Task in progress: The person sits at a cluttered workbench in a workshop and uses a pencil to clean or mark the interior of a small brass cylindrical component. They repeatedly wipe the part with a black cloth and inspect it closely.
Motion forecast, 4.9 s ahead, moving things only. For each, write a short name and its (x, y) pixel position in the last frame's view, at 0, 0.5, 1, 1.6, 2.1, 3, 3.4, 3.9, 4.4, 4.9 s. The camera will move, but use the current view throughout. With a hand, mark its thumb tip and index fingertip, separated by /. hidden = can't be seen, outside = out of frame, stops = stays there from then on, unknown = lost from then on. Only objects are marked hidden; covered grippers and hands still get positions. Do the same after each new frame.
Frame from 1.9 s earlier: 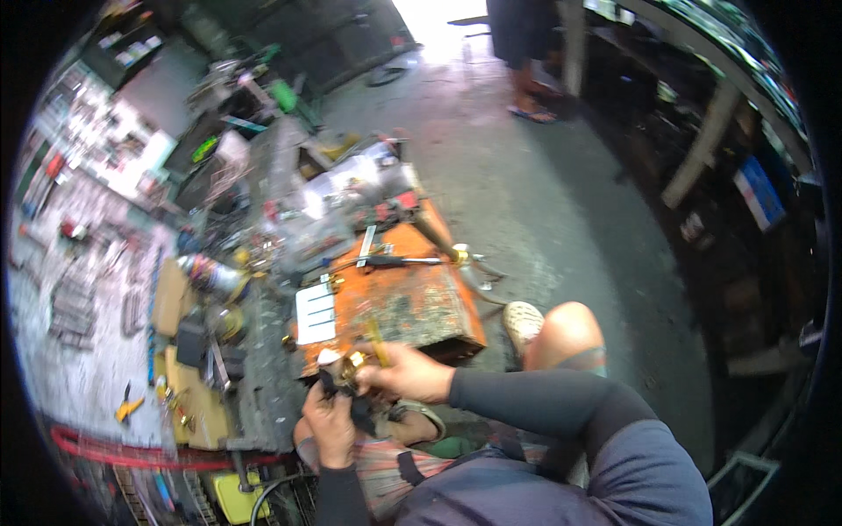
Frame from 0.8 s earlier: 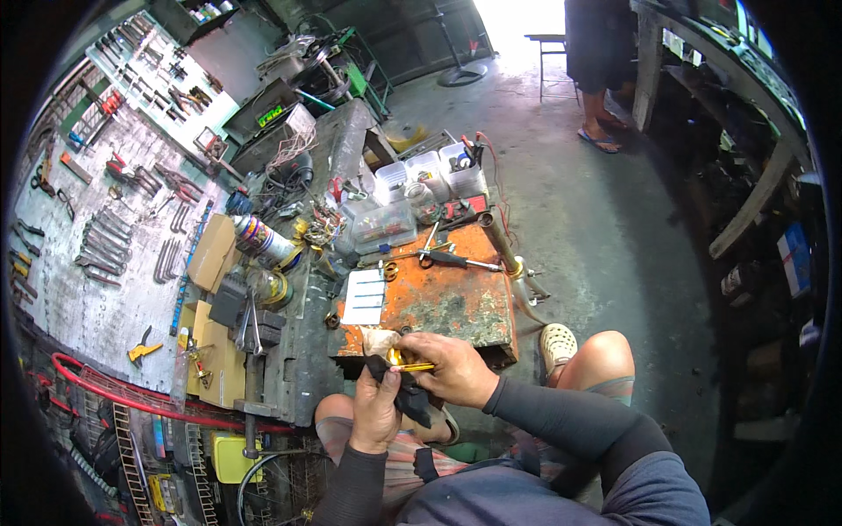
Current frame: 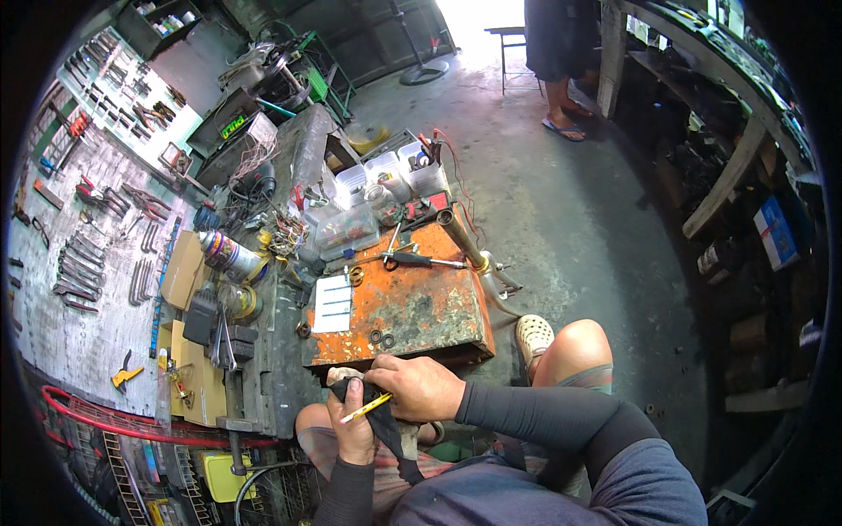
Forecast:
yellow pencil: (367, 408) (369, 406) (375, 401) (392, 364) (418, 318) (412, 309) (431, 279) (388, 292) (405, 313) (404, 309)
black cloth: (379, 418) (380, 415) (387, 414) (382, 406) (367, 399) (335, 312) (314, 323) stops
brass cylindrical cup: hidden hidden (378, 387) (369, 375) (378, 352) (389, 335) (403, 308) (354, 304) (324, 301) (318, 300)
left hand: (352, 379)/(356, 374) (351, 383)/(361, 375) (356, 388)/(368, 377) (337, 380)/(356, 366) (342, 373)/(352, 364) (348, 327)/(321, 303) (415, 336)/(396, 292) (364, 312)/(350, 294) (332, 306)/(319, 291) (315, 305)/(312, 293)
right hand: (393, 402)/(370, 376) (389, 406)/(376, 378) (385, 407)/(378, 377) (375, 382)/(383, 375) (391, 347)/(382, 354) (396, 333)/(392, 335) (416, 306)/(411, 315) (398, 305)/(402, 298) (430, 309)/(423, 305) (419, 306)/(414, 296)

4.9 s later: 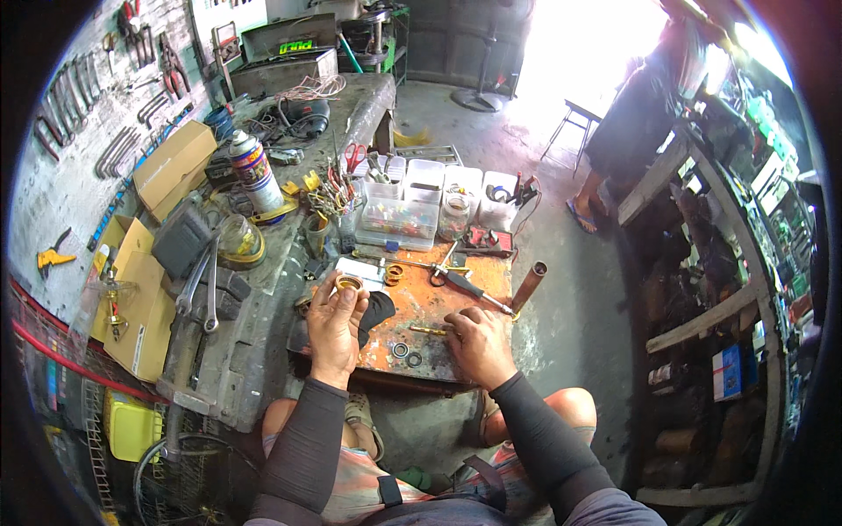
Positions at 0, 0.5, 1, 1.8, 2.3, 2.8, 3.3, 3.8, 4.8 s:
yellow pencil: (429, 330) (441, 331) (453, 333) stops
brass cylindrical cup: (349, 284) (335, 274) (350, 283) (425, 331) (424, 331) (407, 333) (419, 336) (424, 334) (423, 345)
thin brass ring: (395, 271) (395, 271) (395, 276) (438, 330) (467, 314) (454, 322) (440, 337) (443, 333) hidden
brass and silver bearing ring: (392, 279) (392, 276) (397, 282) (436, 332) (467, 321) (457, 326) (435, 340) (439, 336) (437, 345)
left hand: (346, 290)/(340, 272) (333, 280)/(327, 260) (349, 283)/(347, 265) (420, 341)/(428, 314) (416, 329)/(425, 307) (399, 322)/(411, 313) (401, 328)/(425, 312) (417, 336)/(428, 316) (420, 352)/(428, 328)
right hand: (450, 334)/(448, 321) (399, 288)/(405, 279) (399, 285)/(408, 279) (444, 347)/(440, 333) (461, 329)/(458, 303) (447, 341)/(449, 312) (433, 356)/(434, 324) (438, 351)/(437, 320) (431, 364)/(435, 329)

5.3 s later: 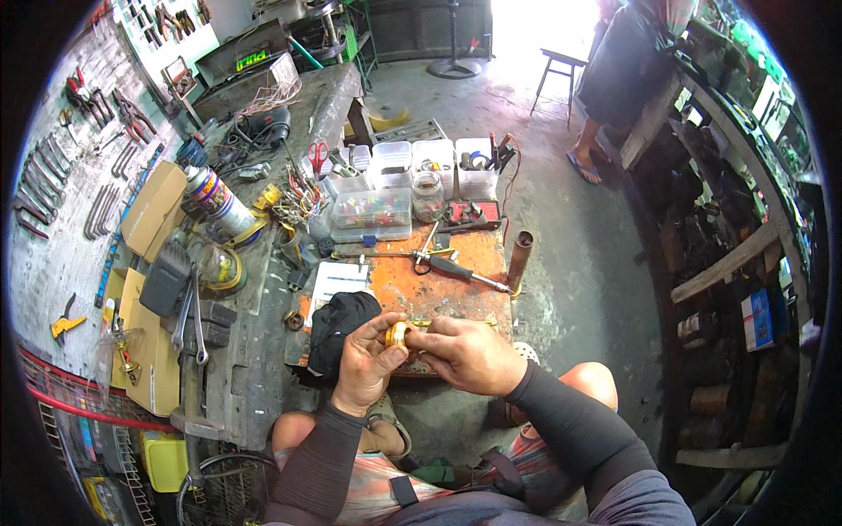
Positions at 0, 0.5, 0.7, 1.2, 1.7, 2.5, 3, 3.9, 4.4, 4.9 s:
brass cylindrical cup: (396, 337) (406, 343) (411, 345) (408, 337) (403, 341) (412, 327) (407, 326) (410, 330) stops
thin brass ring: hidden hidden hidden hidden hidden (435, 308) (440, 308) (456, 302) stops
brass and silver bearing ring: (418, 342) (416, 343) (420, 344) (417, 342) (414, 340) (435, 316) (431, 321) (423, 329) stops
left hand: (403, 351)/(401, 315) (421, 362)/(411, 322) (419, 359)/(415, 323) (420, 352)/(395, 310) (415, 359)/(404, 321) (401, 335)/(411, 312) (389, 329)/(411, 310) (396, 329)/(406, 315) (402, 335)/(406, 318) (405, 341)/(408, 320)
right hand: (425, 361)/(411, 336) (420, 350)/(405, 353) (422, 341)/(409, 350) (430, 333)/(409, 337) (420, 343)/(405, 345) (441, 325)/(438, 318) (443, 317)/(442, 302) (429, 342)/(423, 327) (429, 342)/(423, 317) (427, 343)/(425, 317)

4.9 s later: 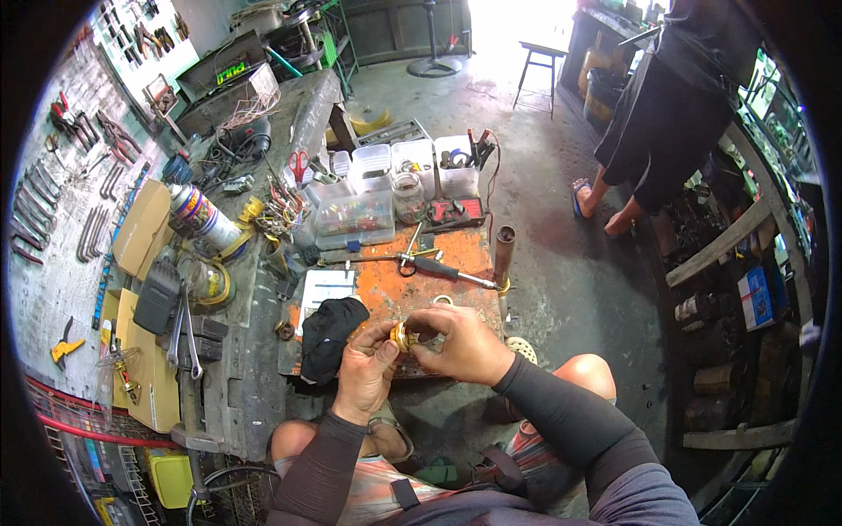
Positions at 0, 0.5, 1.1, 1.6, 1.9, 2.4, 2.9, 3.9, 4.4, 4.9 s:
left hand: (394, 345)/(396, 324) (396, 351)/(393, 324) (407, 358)/(398, 329) (404, 356)/(396, 328) (389, 347)/(389, 323) (379, 343)/(385, 322) (369, 335)/(381, 319) (366, 337)/(376, 316) stops
right hand: (415, 345)/(411, 320) (413, 342)/(411, 324) (414, 334)/(420, 343) (414, 343)/(416, 343) (412, 345)/(414, 327) (411, 343)/(410, 324) (417, 332)/(410, 322) (414, 340)/(403, 318) stops

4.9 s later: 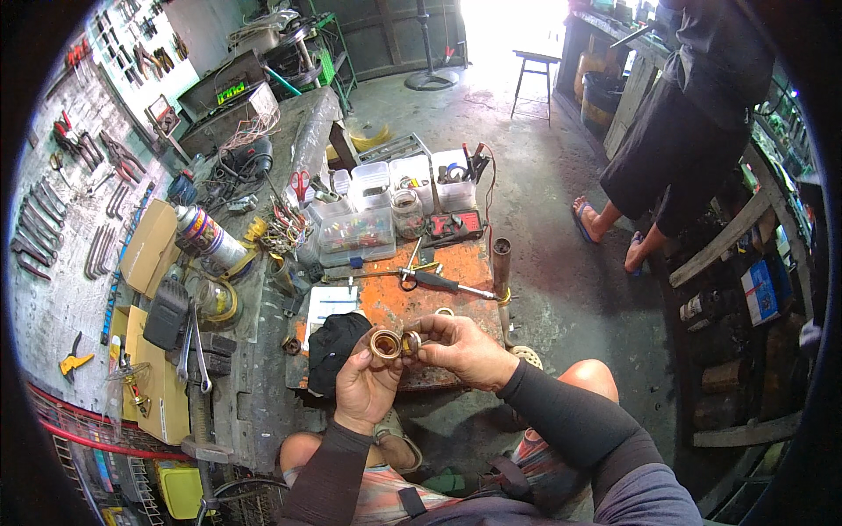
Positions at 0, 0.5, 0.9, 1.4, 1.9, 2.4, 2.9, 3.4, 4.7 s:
black cloth: (335, 350) (335, 350) (335, 350) (356, 330) (357, 413) (407, 453) (390, 446) (398, 455) (412, 464)
brass cylindrical cup: (385, 345) (335, 345) (389, 321) (383, 315) stops
brass and silver bearing ring: (410, 343) (421, 329) (431, 308) (440, 294) (398, 365) (378, 422) (407, 409) (400, 398) (387, 425)
left hand: (365, 349)/(379, 328) (351, 341)/(349, 326) (403, 329)/(389, 311) (361, 319)/(339, 308) (326, 399)/(310, 383) (378, 431)/(367, 413) (393, 428)/(385, 413) (380, 418)/(373, 409) (371, 425)/(379, 418)
right hand: (416, 351)/(403, 332) (429, 333)/(419, 323) (435, 319)/(429, 292) (440, 305)/(438, 279) (403, 373)/(392, 361) (382, 423)/(375, 410) (403, 408)/(396, 410) (403, 409)/(400, 402) (396, 435)/(382, 424)

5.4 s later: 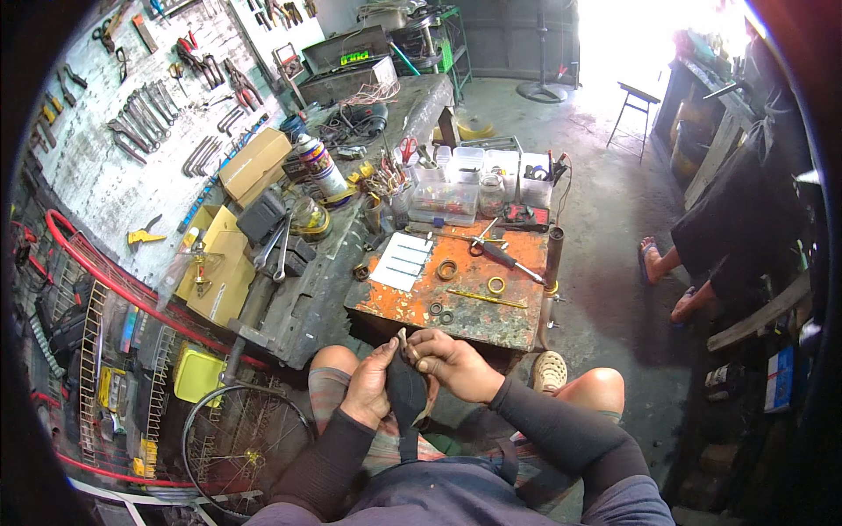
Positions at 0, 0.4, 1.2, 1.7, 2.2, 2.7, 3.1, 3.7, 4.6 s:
black cloth: (405, 388) (411, 382) (402, 374) (424, 374) (423, 380) (410, 368) (422, 381) (408, 362) (409, 365)
brass and silver bearing ring: (413, 355) (413, 344) (418, 338) (414, 337) (424, 336) (419, 339) (418, 341) (416, 345) (414, 348)
left hand: (391, 337)/(406, 337) (387, 338)/(404, 332) (378, 333)/(397, 331) (411, 343)/(414, 328) (417, 339)/(424, 329) (388, 326)/(410, 325) (415, 344)/(420, 331) (384, 330)/(401, 329) (388, 331)/(401, 330)
right hand: (420, 369)/(409, 358) (421, 358)/(410, 349) (421, 344)/(412, 342) (420, 355)/(412, 340) (426, 357)/(423, 347) (421, 352)/(419, 349) (424, 360)/(418, 349) (418, 358)/(417, 352) (418, 360)/(414, 356)

